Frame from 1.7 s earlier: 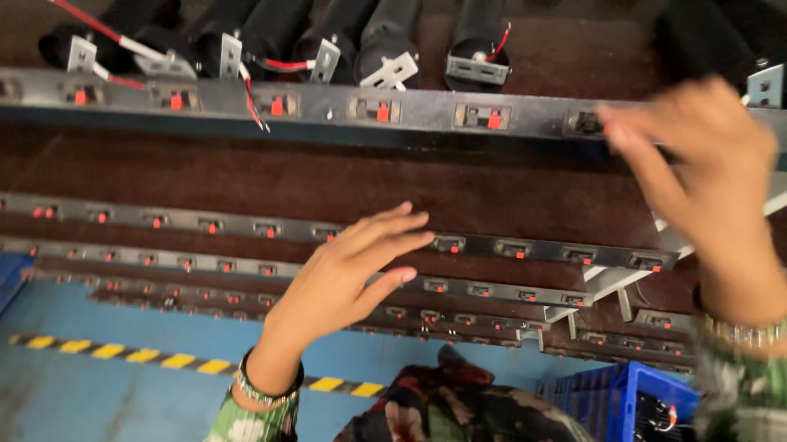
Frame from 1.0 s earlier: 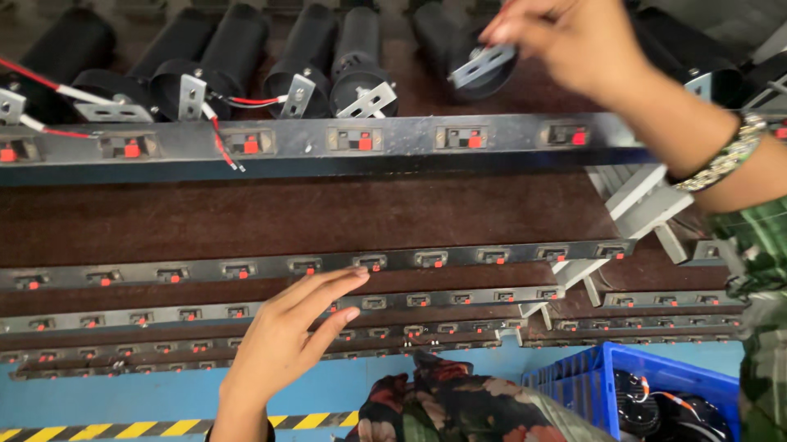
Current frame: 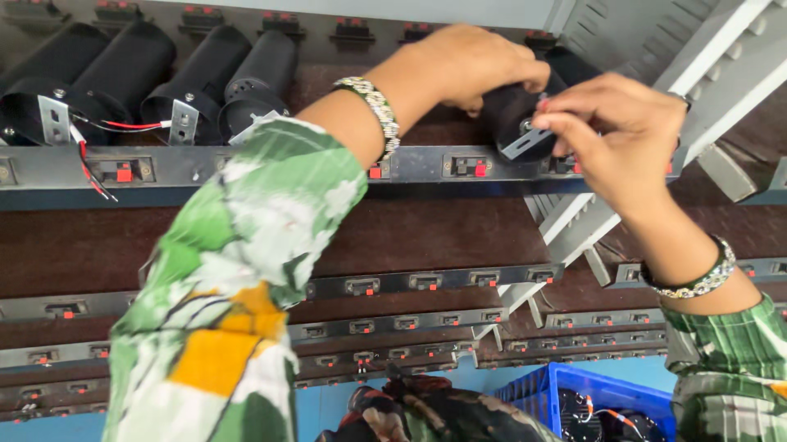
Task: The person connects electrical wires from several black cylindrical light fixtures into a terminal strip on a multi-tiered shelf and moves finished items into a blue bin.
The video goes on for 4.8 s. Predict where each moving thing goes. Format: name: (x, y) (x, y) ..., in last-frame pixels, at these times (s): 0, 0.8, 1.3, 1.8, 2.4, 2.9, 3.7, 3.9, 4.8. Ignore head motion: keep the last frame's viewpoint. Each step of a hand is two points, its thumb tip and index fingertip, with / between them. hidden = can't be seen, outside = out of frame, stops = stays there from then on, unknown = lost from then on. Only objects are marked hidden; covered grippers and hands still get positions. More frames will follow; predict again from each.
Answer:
black cylindrical light fixture: (516, 113) (488, 95) (482, 95) (474, 97) (473, 95) stops
left hand: (474, 113)/(532, 86) (421, 283)/(420, 261) (406, 289)/(409, 269) (392, 296)/(395, 274) (456, 238)/(452, 196) (465, 227)/(469, 169) (443, 230)/(466, 173) (457, 223)/(466, 172) (467, 231)/(460, 166)
right hand: (550, 105)/(548, 109) (496, 161)/(495, 161) (490, 156)/(489, 155) (501, 158)/(494, 158) (486, 145)/(490, 147) (493, 152)/(499, 153) (494, 156)/(503, 159) (489, 153)/(492, 156) (498, 153)/(502, 154)

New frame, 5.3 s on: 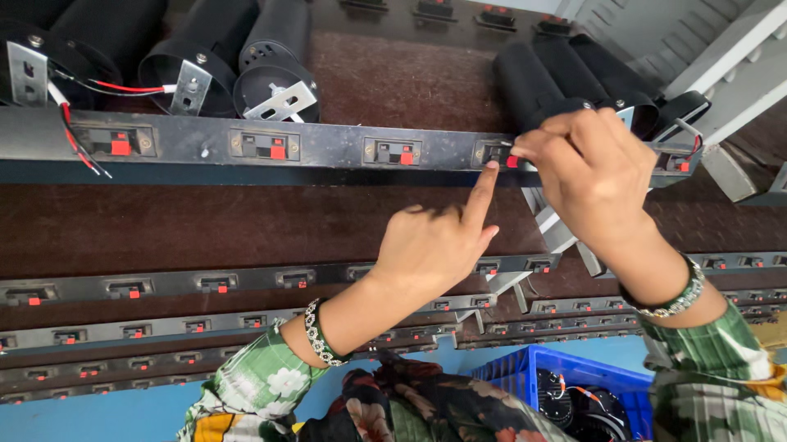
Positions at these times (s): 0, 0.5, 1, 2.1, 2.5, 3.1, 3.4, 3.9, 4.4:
black cylindrical light fixture: (531, 92) (524, 87) (522, 94) (511, 84) stops
left hand: (491, 235)/(491, 163) (490, 237)/(489, 164) (473, 230)/(492, 167) (469, 238)/(485, 172) stops
right hand: (526, 145)/(531, 145) (533, 166)/(516, 143) (563, 154)/(549, 151) (535, 162)/(559, 63) (533, 150)/(556, 71) (522, 146)/(526, 133) (512, 143)/(526, 139) (517, 151)/(529, 147) (516, 155)/(525, 146)

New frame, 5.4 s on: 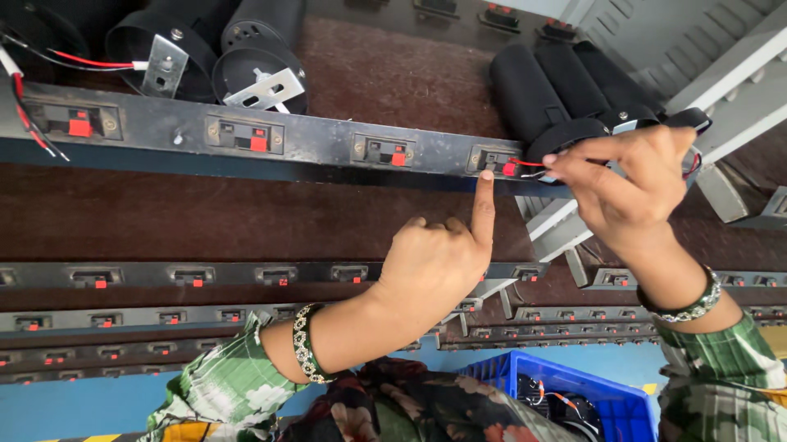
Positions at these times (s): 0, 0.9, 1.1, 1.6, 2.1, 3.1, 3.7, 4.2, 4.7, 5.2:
left hand: (461, 244)/(482, 173) (461, 246)/(482, 178) (463, 244)/(482, 179) (461, 241)/(480, 179) (462, 242)/(480, 179) (470, 237)/(480, 178) (469, 240)/(480, 180) (472, 239)/(483, 182) stops
right hand: (559, 162)/(556, 164) (531, 154)/(535, 151) (525, 153)/(529, 151) (524, 157)/(528, 154) (524, 161)/(528, 158) (536, 158)/(523, 151) (526, 155)/(518, 150) (523, 155)/(513, 151) (528, 159)/(523, 150) (516, 158)/(520, 151)

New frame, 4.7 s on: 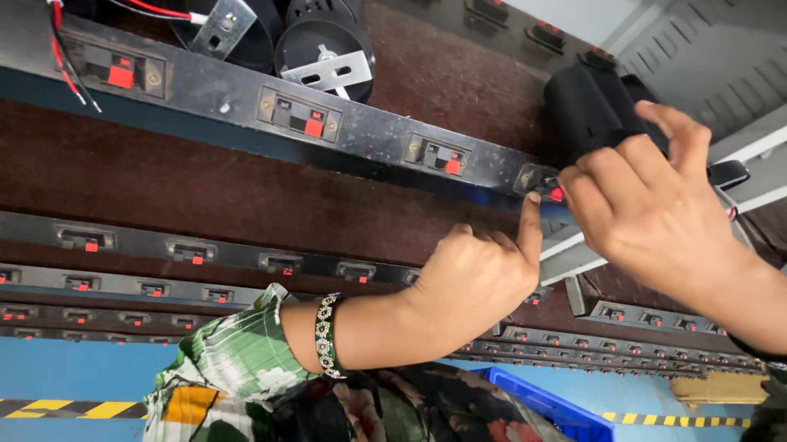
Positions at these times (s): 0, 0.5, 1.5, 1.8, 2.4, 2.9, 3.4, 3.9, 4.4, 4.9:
left hand: (503, 259)/(528, 201) (506, 258)/(527, 201) (502, 254)/(526, 195) (499, 258)/(529, 200) (495, 265)/(530, 206) (492, 266)/(527, 204) (493, 265)/(527, 203) (494, 263)/(518, 205) (496, 262)/(515, 205) (513, 299)/(527, 221)
right hand: (581, 190)/(580, 180) (569, 187)/(577, 181) (566, 186)/(566, 173) (591, 159)/(588, 148) (575, 144)/(582, 152) (566, 203)/(573, 196) (560, 210)/(565, 192) (555, 201)/(555, 183) (567, 209)/(551, 184) (562, 196)/(552, 176)

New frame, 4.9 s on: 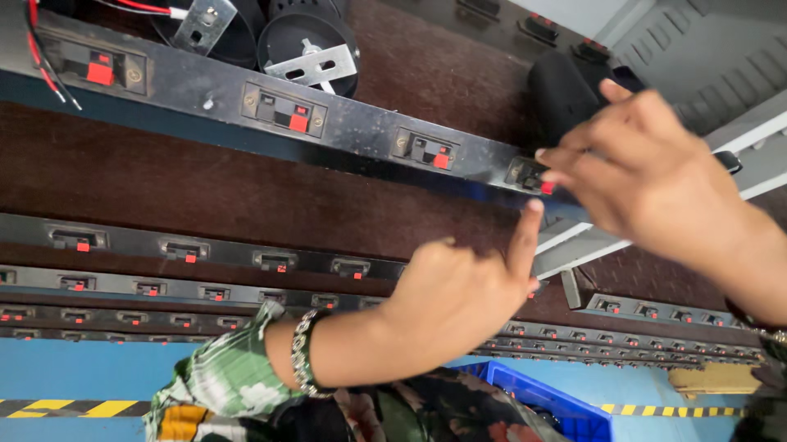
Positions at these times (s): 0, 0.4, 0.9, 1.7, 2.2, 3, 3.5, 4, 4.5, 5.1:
black cylindrical light fixture: (566, 99) (566, 99) (566, 99) (613, 94) (746, 96) stops
dark grey cylindrical light fixture: (310, 25) (310, 25) (310, 25) (310, 25) (310, 25) (435, 23) (489, 74) (513, 86) (540, 73) (559, 99)
left hand: (516, 285)/(527, 206) (486, 318)/(485, 240) (473, 321)/(472, 254) (456, 331)/(460, 270) (446, 342)/(452, 284) (483, 51)/(485, 43) (568, 81)/(571, 85) (572, 86)/(598, 39) (356, 271)/(358, 235) (394, 293)/(400, 263)
right hand: (560, 181)/(549, 161) (716, 90)/(692, 54) (709, 126)/(659, 74) (681, 108)/(631, 66) (757, 317)/(726, 233) (401, 370)/(392, 362) (427, 367)/(420, 361) (606, 233)/(568, 212) (560, 177)/(558, 166) (570, 220)/(544, 202)

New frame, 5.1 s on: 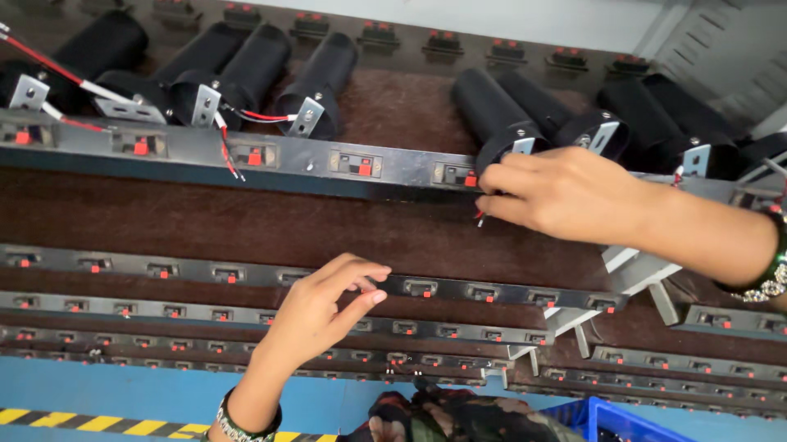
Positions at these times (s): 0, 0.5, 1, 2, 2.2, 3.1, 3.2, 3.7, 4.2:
dark grey cylindrical light fixture: (496, 119) (495, 112) (489, 96) (491, 96) (490, 95) (486, 97) (482, 96) (482, 96) (465, 101)
left hand: (380, 296)/(383, 272) (426, 276)/(426, 256) (473, 253)/(478, 200) (459, 238)/(483, 193) (460, 241)/(485, 194) (471, 238)/(485, 192) (472, 246)/(475, 197) (459, 234)/(462, 184) (445, 237)/(460, 191)
right hand: (515, 214)/(487, 203) (506, 193)/(509, 172) (507, 176)/(508, 153) (506, 191)/(510, 176) (512, 190)/(519, 176) (508, 195)/(505, 174) (512, 189)/(490, 165) (486, 171)/(487, 158) (477, 189)/(484, 175)

